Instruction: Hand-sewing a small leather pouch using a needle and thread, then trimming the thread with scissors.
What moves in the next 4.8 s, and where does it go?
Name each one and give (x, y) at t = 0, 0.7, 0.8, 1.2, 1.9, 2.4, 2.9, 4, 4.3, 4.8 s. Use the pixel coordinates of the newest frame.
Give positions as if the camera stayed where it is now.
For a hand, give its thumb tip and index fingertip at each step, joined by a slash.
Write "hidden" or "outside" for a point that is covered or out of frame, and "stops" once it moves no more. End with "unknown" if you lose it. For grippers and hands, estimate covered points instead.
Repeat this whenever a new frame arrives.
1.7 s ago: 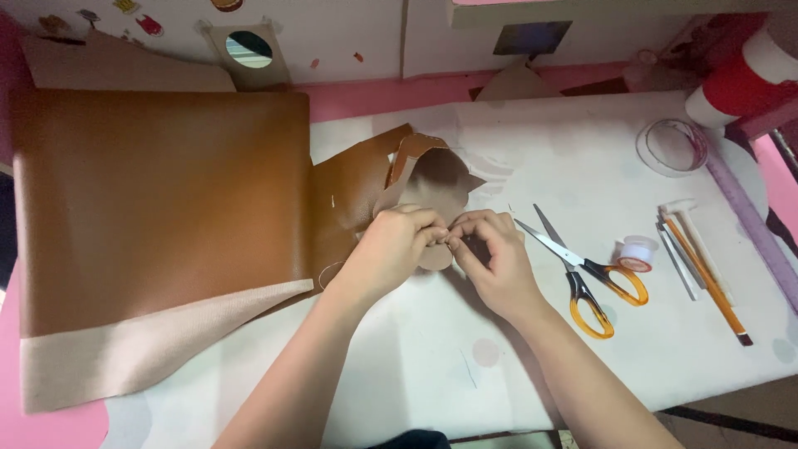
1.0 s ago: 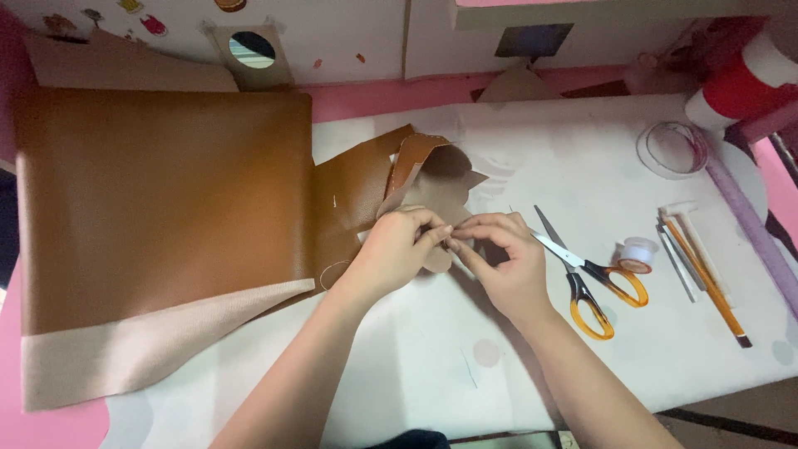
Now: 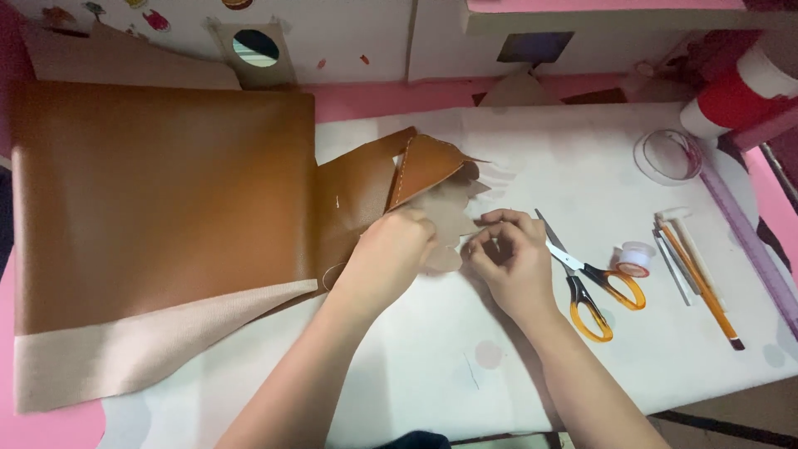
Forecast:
orange-handled scissors: (579, 272) (579, 272) (579, 272) (601, 298) (521, 297) (504, 293) (507, 294) (542, 287) (552, 285) (552, 285)
left hand: (428, 244)/(424, 252) (449, 237)/(461, 228) (451, 233)/(463, 220) (452, 230)/(462, 207) (449, 223)/(448, 169) (458, 229)/(456, 174) (456, 227)/(458, 177) (481, 231)/(482, 190) (482, 233)/(486, 203) (468, 222)/(480, 196)
right hand: (472, 245)/(477, 244) (574, 277)/(581, 267) (594, 304)/(610, 284) (617, 340)/(628, 315) (533, 334)/(571, 348) (514, 322)/(553, 338) (521, 322)/(548, 341) (474, 232)/(465, 228) (479, 250)/(467, 245) (605, 187)/(609, 186)

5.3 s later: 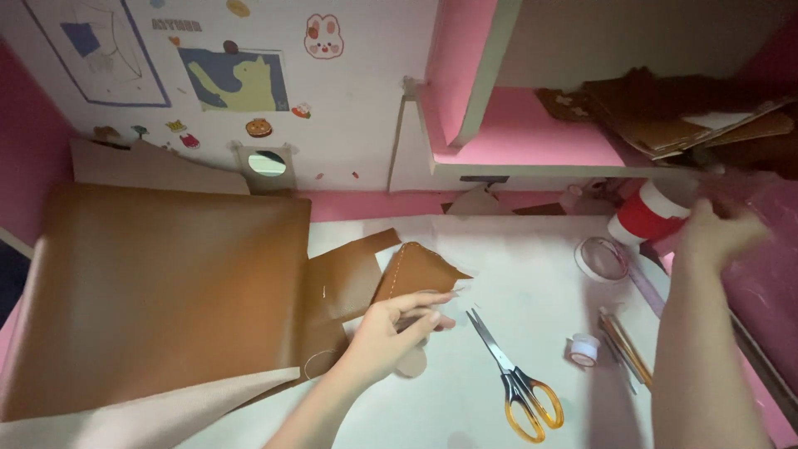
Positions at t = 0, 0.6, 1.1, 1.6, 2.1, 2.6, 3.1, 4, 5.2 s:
sewing needle with white thread: (319, 362) hidden hidden (356, 350) (395, 372) (360, 270) (314, 261) (302, 266) (338, 283)
left hand: (434, 316)/(451, 299) (384, 279)/(402, 269) (333, 353)/(344, 348) (333, 345)/(340, 344) (390, 364)/(396, 372) (362, 267)/(364, 274) (311, 254)/(316, 260) (309, 260)/(301, 263) (342, 287)/(340, 296)
right hand: (701, 191)/(707, 191) (491, 306)/(503, 291) (409, 359)/(415, 346) (459, 395)/(453, 396) (414, 405)/(395, 380) (440, 409)/(437, 418) (474, 438)/(464, 443) (514, 412)/(509, 415) (484, 380)/(489, 384)

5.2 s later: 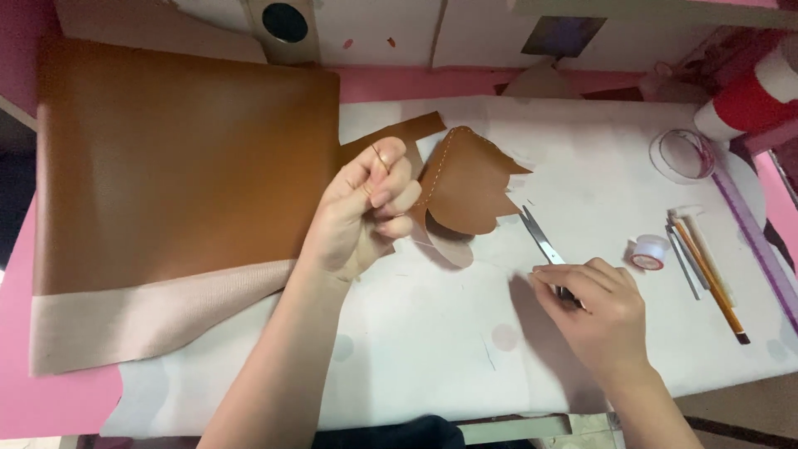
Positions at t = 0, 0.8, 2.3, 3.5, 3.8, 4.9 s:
sewing needle with white thread: (380, 160) (371, 146) (343, 147) (356, 168) (532, 306) hidden
left hand: (389, 159)/(386, 172) (385, 156)/(375, 165) (343, 140)/(342, 155) (361, 169)/(365, 182) (543, 307)/(507, 288) (430, 253)/(466, 163)
right hand: (535, 277)/(543, 281) (531, 280)/(534, 289) (579, 275)/(599, 281) (575, 308)/(571, 300) (560, 322)/(529, 302) (794, 182)/(786, 180)

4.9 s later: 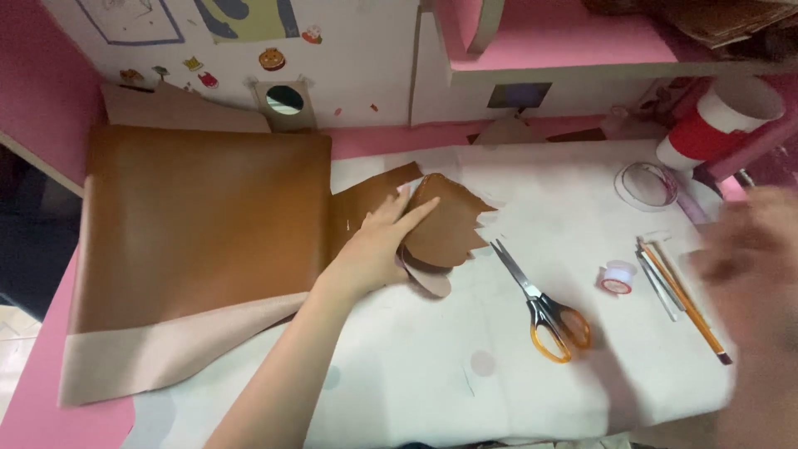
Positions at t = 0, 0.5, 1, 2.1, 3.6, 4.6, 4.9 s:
small brown leather pouch: (443, 228) (423, 197) (426, 201) (432, 192) (444, 181) (421, 193) (422, 193)
left hand: (407, 284)/(433, 203) (400, 204)/(395, 187) (377, 178)/(415, 191) (390, 186)/(397, 186) (408, 209)/(412, 188) (389, 180)/(377, 175) (391, 180)/(382, 174)
right hand: (711, 203)/(706, 203) (505, 175)/(514, 182) (471, 202)/(499, 202) (480, 180)/(487, 194) (497, 175)/(492, 180) (468, 197)/(498, 193) (479, 189)/(502, 192)

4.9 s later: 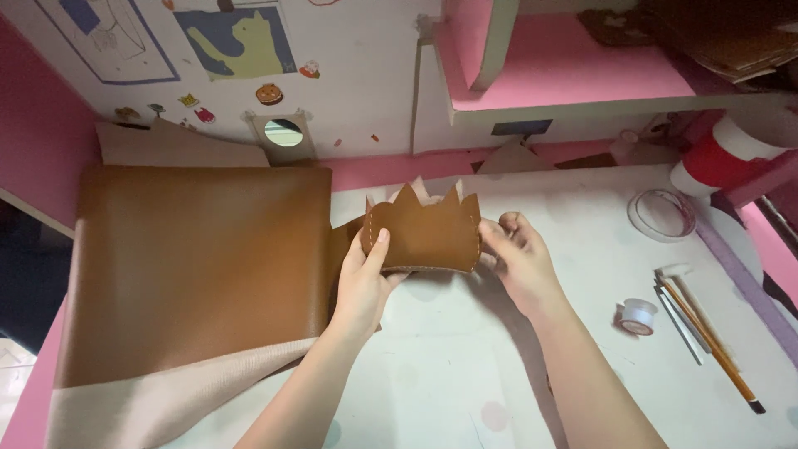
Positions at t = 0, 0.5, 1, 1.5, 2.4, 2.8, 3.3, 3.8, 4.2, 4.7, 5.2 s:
small brown leather pouch: (423, 232) (430, 240) (450, 253) (476, 280) (487, 277) (469, 267) (441, 243) (447, 244) (454, 243) (446, 242) (444, 240)
left hand: (389, 223)/(380, 212) (396, 231)/(382, 216) (436, 273)/(412, 218) (444, 287)/(430, 225) (468, 307)/(479, 268) (439, 274)/(436, 235) (402, 238)/(410, 230) (402, 234)/(392, 216) (403, 238)/(405, 219) (389, 239)/(403, 228) (386, 239)/(405, 230)
right hand: (482, 226)/(507, 228) (494, 220)/(519, 226) (493, 240)/(535, 252) (494, 274)/(542, 272) (509, 274)/(552, 274) (541, 243)/(584, 258) (476, 277)/(522, 264) (502, 250)/(535, 256) (507, 252)/(540, 258) (498, 250)/(530, 259) (514, 245)/(538, 255)

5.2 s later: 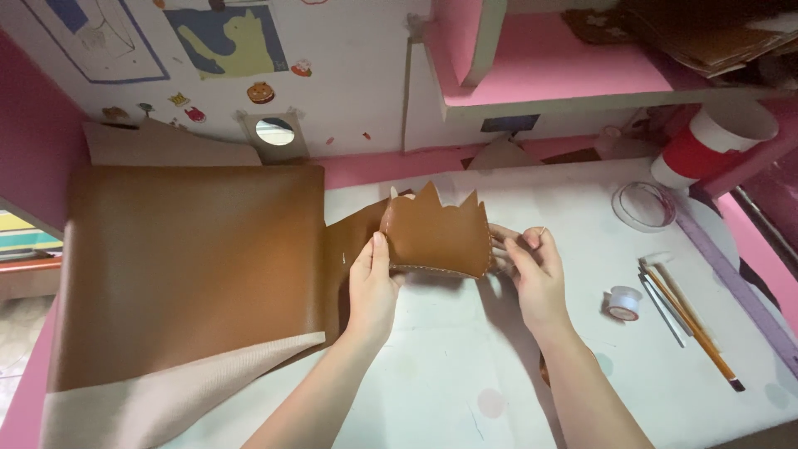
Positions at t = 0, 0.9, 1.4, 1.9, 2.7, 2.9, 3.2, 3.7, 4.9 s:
small brown leather pouch: (438, 233) (499, 294) (517, 305) (521, 311) (517, 304) (507, 293) (505, 280) (505, 284) (522, 319)
sewing needle with white thread: hidden hidden (593, 268) (621, 271) hidden hidden hidden (564, 299) (581, 273)
left hand: (381, 233)/(399, 225) (486, 323)/(478, 262) (494, 329)/(497, 298) (475, 307)/(489, 283) (472, 297)/(492, 258) (468, 294)/(491, 274) (468, 295)/(483, 273) (474, 300)/(484, 287) (489, 330)/(497, 309)
right hand: (505, 237)/(529, 245) (522, 291)/(582, 294) (529, 301)/(588, 300) (541, 299)/(606, 303) (539, 294)/(591, 298) (533, 293)/(583, 298) (522, 303)/(577, 304) (504, 307)/(560, 297) (524, 317)/(577, 301)

